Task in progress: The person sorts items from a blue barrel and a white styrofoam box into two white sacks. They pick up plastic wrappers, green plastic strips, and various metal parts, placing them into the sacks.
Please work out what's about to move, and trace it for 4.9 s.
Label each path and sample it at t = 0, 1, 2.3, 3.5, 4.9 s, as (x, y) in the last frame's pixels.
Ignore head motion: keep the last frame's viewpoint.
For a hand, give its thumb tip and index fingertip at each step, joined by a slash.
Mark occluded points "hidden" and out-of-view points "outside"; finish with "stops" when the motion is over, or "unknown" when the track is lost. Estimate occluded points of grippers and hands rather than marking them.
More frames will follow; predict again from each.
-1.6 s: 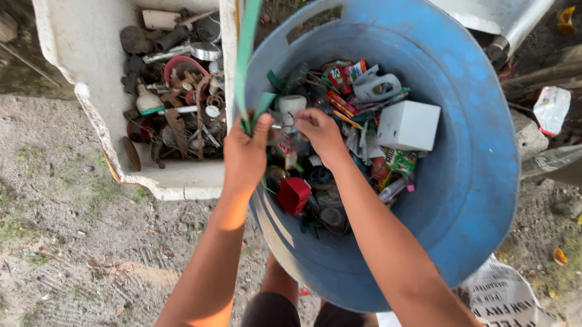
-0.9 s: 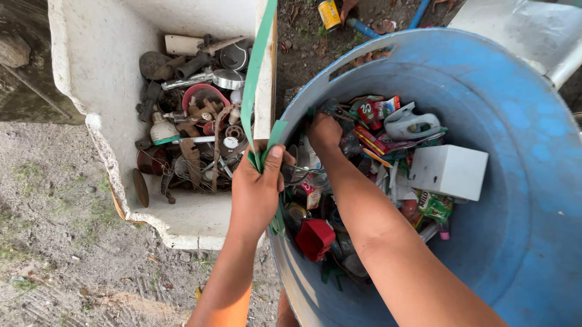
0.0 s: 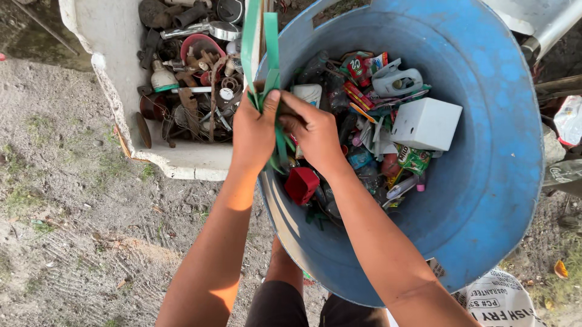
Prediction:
bundle of green plastic strips: (262, 91) (232, 120) (247, 131) (414, 251) outside
green plastic strip: (272, 59) (251, 106) (270, 118) hidden hidden
few short green plastic strips: hidden hidden hidden (460, 231) outside
left hand: (274, 90)/(272, 85) (251, 128)/(250, 138) (266, 140)/(262, 146) (456, 310)/(414, 248) outside
right hand: (287, 117)/(285, 92) (282, 164)/(290, 163) (274, 157)/(274, 160) (451, 215)/(429, 201) outside

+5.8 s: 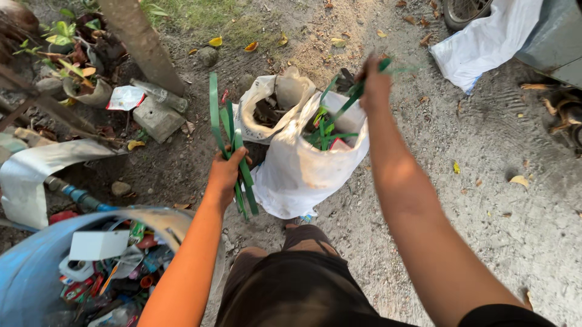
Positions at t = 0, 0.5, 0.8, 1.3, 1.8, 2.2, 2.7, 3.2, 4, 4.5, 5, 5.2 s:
bundle of green plastic strips: (232, 147) (264, 134) (291, 131) (284, 124) (281, 130) (285, 127) (287, 117) (290, 121) (283, 121) (283, 123) (289, 127) (283, 117)
few short green plastic strips: (359, 88) (318, 143) hidden hidden hidden hidden hidden hidden hidden hidden hidden hidden
green plastic strip: hidden hidden (315, 144) (341, 95) (329, 127) hidden hidden hidden hidden hidden hidden hidden
green plastic strip: hidden hidden hidden hidden hidden hidden hidden hidden (334, 119) (323, 135) hidden hidden
left hand: (242, 149)/(244, 154) (284, 130)/(284, 134) (309, 122)/(309, 126) (305, 104)/(306, 112) (295, 108)/(300, 111) (297, 100)/(299, 100) (302, 96)/(304, 99) (302, 107)/(308, 113) (296, 104)/(300, 110) (302, 106)/(302, 108) (312, 107)/(311, 117) (305, 98)/(309, 112)
right hand: (372, 57)/(364, 67) (325, 131)/(323, 132) (313, 122)/(306, 120) (339, 102)/(337, 94) (334, 118)/(333, 117) (308, 119)/(300, 131) (304, 117)/(300, 127) (307, 120)/(300, 125) (336, 122)/(333, 125) (329, 126)/(327, 124) (322, 119)/(315, 121) (322, 116)/(315, 117)

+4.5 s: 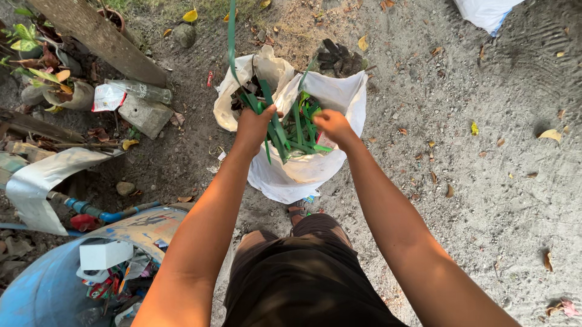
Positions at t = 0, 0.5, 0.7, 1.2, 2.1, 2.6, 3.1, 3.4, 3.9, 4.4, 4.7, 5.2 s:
bundle of green plastic strips: (266, 116) (272, 122) (263, 111) (231, 108) (270, 120) (276, 118) (299, 125) (299, 125) hidden hidden hidden hidden
short green plastic strip: hidden (296, 104) (294, 106) (314, 95) hidden hidden hidden hidden hidden hidden hidden hidden
left hand: (274, 107)/(276, 109) (284, 109)/(285, 119) (275, 100)/(283, 114) (235, 93)/(247, 106) (265, 107)/(270, 104) (286, 124)/(276, 122) (286, 121)/(274, 110) (213, 170)/(213, 164) (165, 296)/(163, 289) outside outside outside
right hand: (312, 120)/(312, 116) (298, 120)/(291, 122) (298, 116)/(290, 118) (321, 108)/(312, 103) (283, 140)/(282, 134) (352, 120)/(354, 119) (322, 122)/(322, 122) (278, 112)/(275, 108) (165, 284)/(155, 284) outside outside outside

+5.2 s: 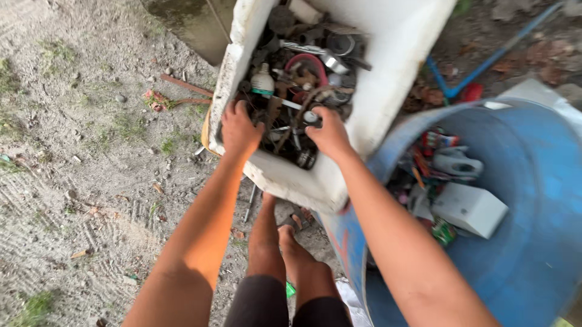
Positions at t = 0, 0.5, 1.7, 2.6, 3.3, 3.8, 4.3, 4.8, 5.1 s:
long rusty metal bars: (302, 111) (302, 111) (291, 121) (285, 121) (273, 135) (296, 120) (441, 192) outside outside
round red metal lid: hidden hidden hidden hidden (257, 118) (244, 127) (311, 170) (431, 268) (446, 309)
rusty brown metal valve: hidden hidden hidden (264, 97) (238, 135) (231, 147) (298, 189) (408, 277) (427, 315)
small metal fitting with white tip: hidden hidden hidden hidden hidden (237, 109) (306, 148) (439, 250) (457, 292)
left hand: (262, 126)/(241, 101) (265, 124)/(238, 94) (247, 120)/(235, 84) (279, 116)/(257, 68) (257, 133)/(260, 109) (247, 136)/(238, 119) (313, 177)/(311, 168) (431, 277)/(429, 266) (449, 317)/(443, 304)
right hand: (308, 129)/(315, 111) (300, 114)/(296, 83) (291, 113)/(302, 107) (281, 106)/(297, 101) (269, 134)/(249, 102) (315, 128)/(309, 110) (445, 229)/(447, 213) outside outside

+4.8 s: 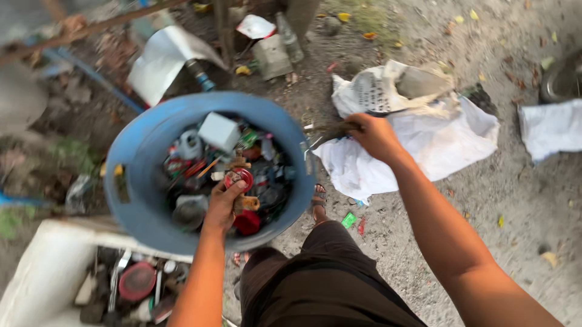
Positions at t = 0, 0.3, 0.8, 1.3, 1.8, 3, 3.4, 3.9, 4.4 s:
long rusty metal bars: (335, 131) (423, 117) (415, 100) (438, 109) stops
round red metal lid: (238, 179) (283, 159) (323, 124) (340, 115) (355, 105) (393, 107) hidden hidden hidden
rusty brown metal valve: (245, 198) (287, 175) (327, 140) (343, 129) (353, 126) (351, 118) (360, 121) (363, 135) (353, 126)
small metal fitting with white tip: (220, 175) (266, 152) (309, 116) (327, 105) (339, 101) (339, 101) (351, 101) (367, 105) (400, 88)
left hand: (241, 183)/(242, 176) (285, 160)/(284, 156) (329, 125)/(322, 125) (345, 115)/(339, 113) (357, 109)/(349, 107) (356, 114)/(348, 114) (366, 116)/(359, 114) (370, 126)/(367, 125) (361, 124)/(355, 128)
right hand: (350, 132)/(345, 122) (418, 120)/(417, 115) (412, 92)/(408, 91) (397, 100)/(391, 98) (362, 98)/(360, 92) (399, 102)/(399, 99) (396, 98)/(392, 94) (370, 112)/(369, 101) (393, 88)/(394, 90)

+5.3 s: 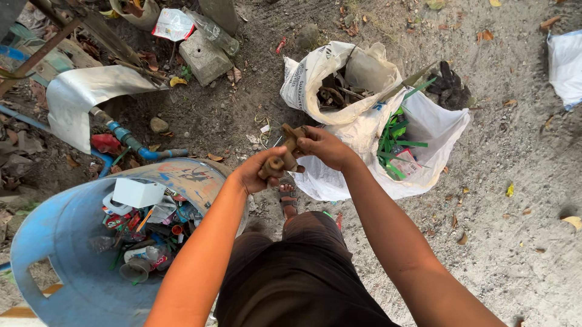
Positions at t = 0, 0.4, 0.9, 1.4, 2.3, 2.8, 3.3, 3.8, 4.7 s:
rusty brown metal valve: (284, 154) (292, 156) (333, 115) (342, 83) (351, 79) (351, 79) hidden hidden hidden
small dark metal part: hidden hidden (270, 138) (270, 131) (341, 103) (336, 90) hidden hidden hidden
white sack with black print: (341, 82) (341, 82) (341, 82) (341, 82) (345, 82) (342, 86) (351, 73) (351, 73) hidden
left hand: (282, 146)/(297, 156) (283, 141)/(288, 160) (274, 119)/(270, 136) (274, 124)/(272, 128) (317, 99)/(305, 90) (306, 92)/(303, 90) (250, 130)/(249, 131) (179, 270)/(185, 266) (152, 294)/(150, 296)
right hand: (301, 139)/(292, 136) (308, 150)/(306, 148) (347, 112)/(347, 120) (348, 84)/(354, 95) (342, 102)/(339, 100) (341, 103)/(347, 98) (261, 131)/(256, 127) (189, 240)/(188, 237) (172, 249)/(179, 241)

